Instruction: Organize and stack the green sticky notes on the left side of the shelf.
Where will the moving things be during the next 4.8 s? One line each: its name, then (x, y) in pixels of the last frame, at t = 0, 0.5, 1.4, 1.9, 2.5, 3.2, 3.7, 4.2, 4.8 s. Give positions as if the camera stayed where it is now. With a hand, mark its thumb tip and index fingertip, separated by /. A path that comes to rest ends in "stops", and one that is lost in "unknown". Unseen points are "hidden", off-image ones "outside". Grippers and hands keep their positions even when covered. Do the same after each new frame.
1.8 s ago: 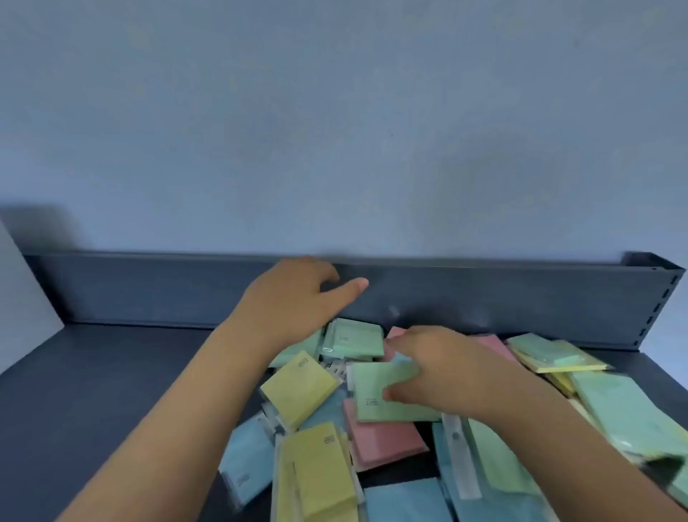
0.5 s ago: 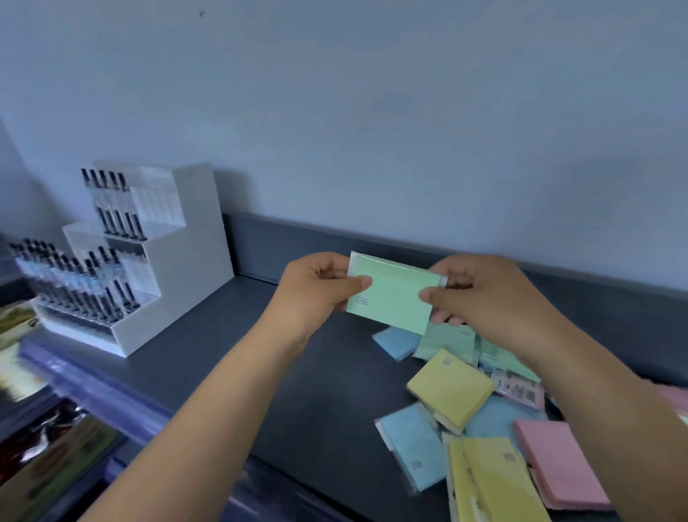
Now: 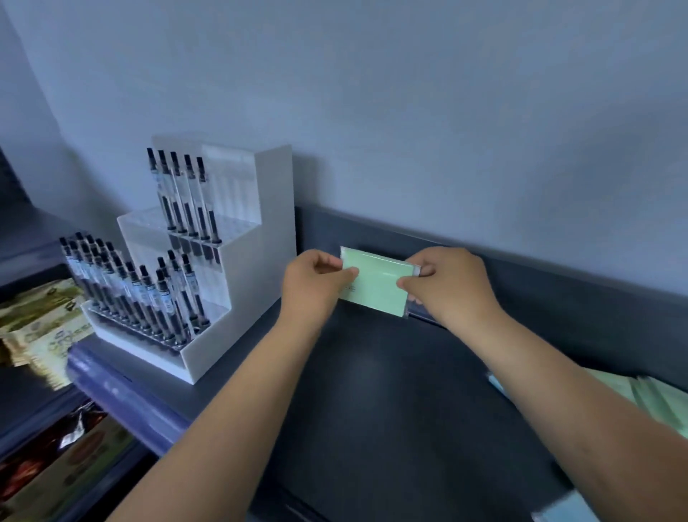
green sticky note pack: (376, 282) (367, 281) (373, 281) (360, 274) stops
left hand: (355, 271)/(340, 270) (342, 266)/(333, 266) (385, 254)/(370, 253) (664, 429)/(639, 389) outside outside outside unknown
right hand: (407, 284)/(402, 278) (384, 275)/(393, 268) (439, 265)/(457, 273) outside outside outside outside outside outside

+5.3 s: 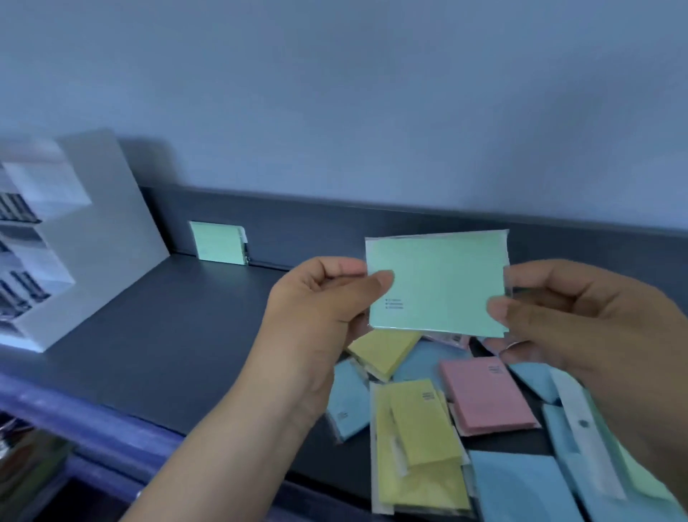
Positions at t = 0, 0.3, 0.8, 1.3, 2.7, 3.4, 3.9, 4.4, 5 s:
green sticky note pack: (439, 283) (366, 274) (248, 259) (213, 256) (213, 248) stops
green sticky note pack with white tab: (634, 465) (634, 465) (634, 465) (634, 465) (634, 465) (634, 465) (634, 465) (634, 465) (631, 430)
left hand: (391, 282)/(372, 276) (311, 269)/(304, 258) (206, 252)/(200, 244) (176, 256)/(180, 245) (206, 234)/(211, 238) (390, 303)/(391, 298) (482, 329)/(476, 324) (659, 388)/(626, 366) (672, 424)/(609, 435)
right hand: (491, 312)/(489, 289) (413, 283)/(398, 272) (265, 249)/(264, 249) (222, 249)/(219, 239) (251, 264)/(259, 264) (509, 379)/(517, 354) (654, 414)/(660, 366) outside outside

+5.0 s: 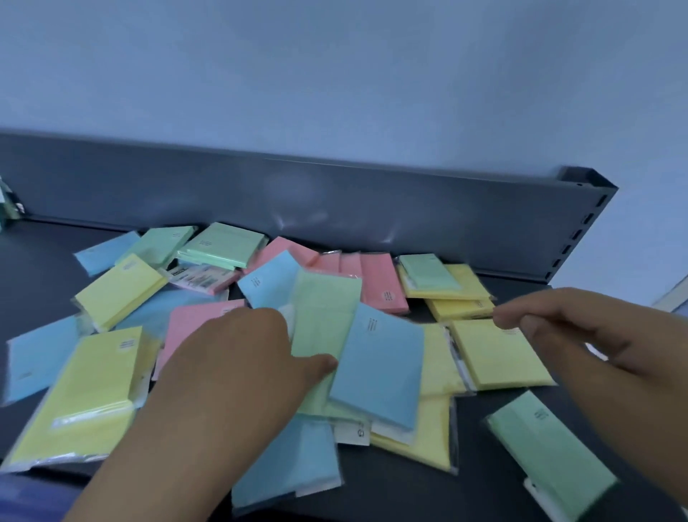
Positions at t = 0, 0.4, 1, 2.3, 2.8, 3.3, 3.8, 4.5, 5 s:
green sticky note pack with white tab: (320, 357) (319, 327) (362, 292) outside outside outside (0, 214) (18, 208) (24, 213)
left hand: (336, 347)/(274, 363) (331, 312)/(308, 296) (393, 272)/(376, 234) outside outside outside outside outside outside
right hand: (520, 312)/(503, 322) (556, 302)/(546, 307) (407, 259)/(401, 263) outside outside outside outside outside outside

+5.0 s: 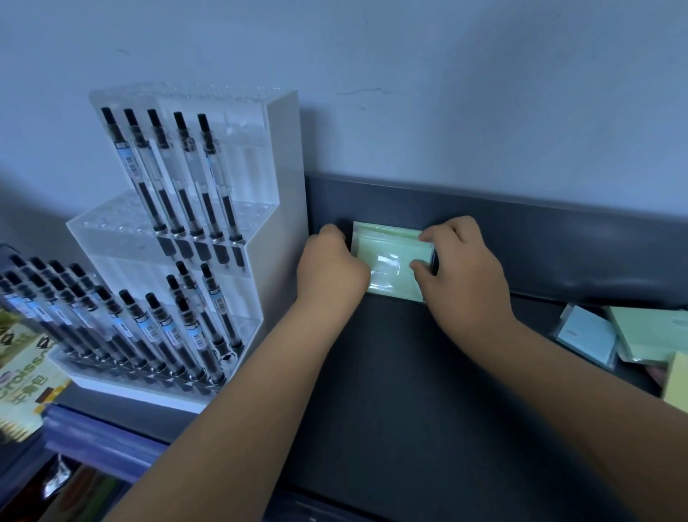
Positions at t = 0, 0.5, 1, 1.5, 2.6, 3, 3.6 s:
green sticky note pack with white tab: (391, 266) (392, 266) (383, 254) (390, 265) stops
left hand: (348, 268)/(343, 245) (359, 266)/(351, 251) (460, 283)/(440, 267) outside outside outside outside
right hand: (424, 265)/(426, 242) (431, 257)/(442, 235) (555, 306)/(554, 290) outside outside outside unknown

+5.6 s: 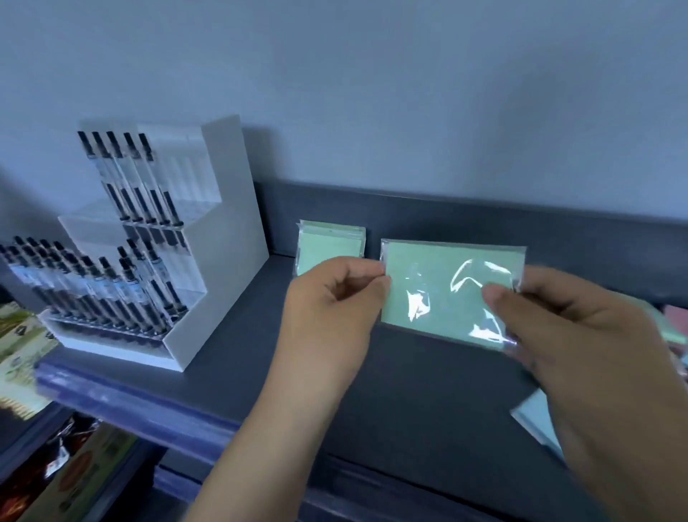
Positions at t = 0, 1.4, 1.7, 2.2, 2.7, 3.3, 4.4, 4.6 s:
green sticky note pack with white tab: (450, 293) (334, 266) (334, 266) (336, 261) (319, 260) stops
left hand: (386, 279)/(393, 272) (287, 254)/(290, 250) (290, 248)/(291, 243) (321, 226)/(307, 204) (413, 287)/(419, 261) outside/(669, 357) outside outside
right hand: (490, 287)/(492, 292) (346, 258)/(355, 251) (348, 252)/(358, 248) (366, 241)/(387, 241) (527, 320)/(532, 315) outside outside outside

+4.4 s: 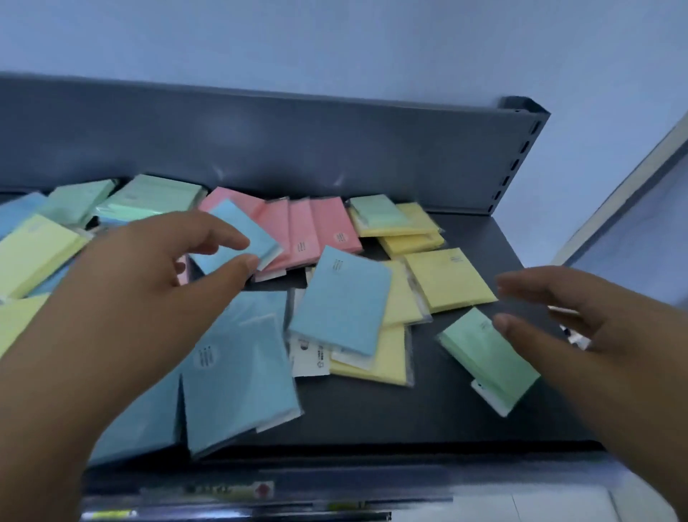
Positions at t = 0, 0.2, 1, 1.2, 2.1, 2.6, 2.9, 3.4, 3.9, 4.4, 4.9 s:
small square green sticky note pack: (153, 197) (153, 197) (153, 197) (153, 197) (141, 195) (140, 166) (81, 145) outside outside outside outside
left hand: (259, 245)/(252, 232) (333, 282)/(315, 278) (261, 310)/(263, 293) (215, 297)/(219, 287) outside outside outside outside outside outside outside
right hand: (506, 324)/(487, 279) (499, 412)/(490, 318) (472, 356)/(467, 313) (384, 309)/(374, 276) (148, 217)/(152, 191) (154, 169)/(164, 170) (72, 132)/(71, 130) outside outside outside outside

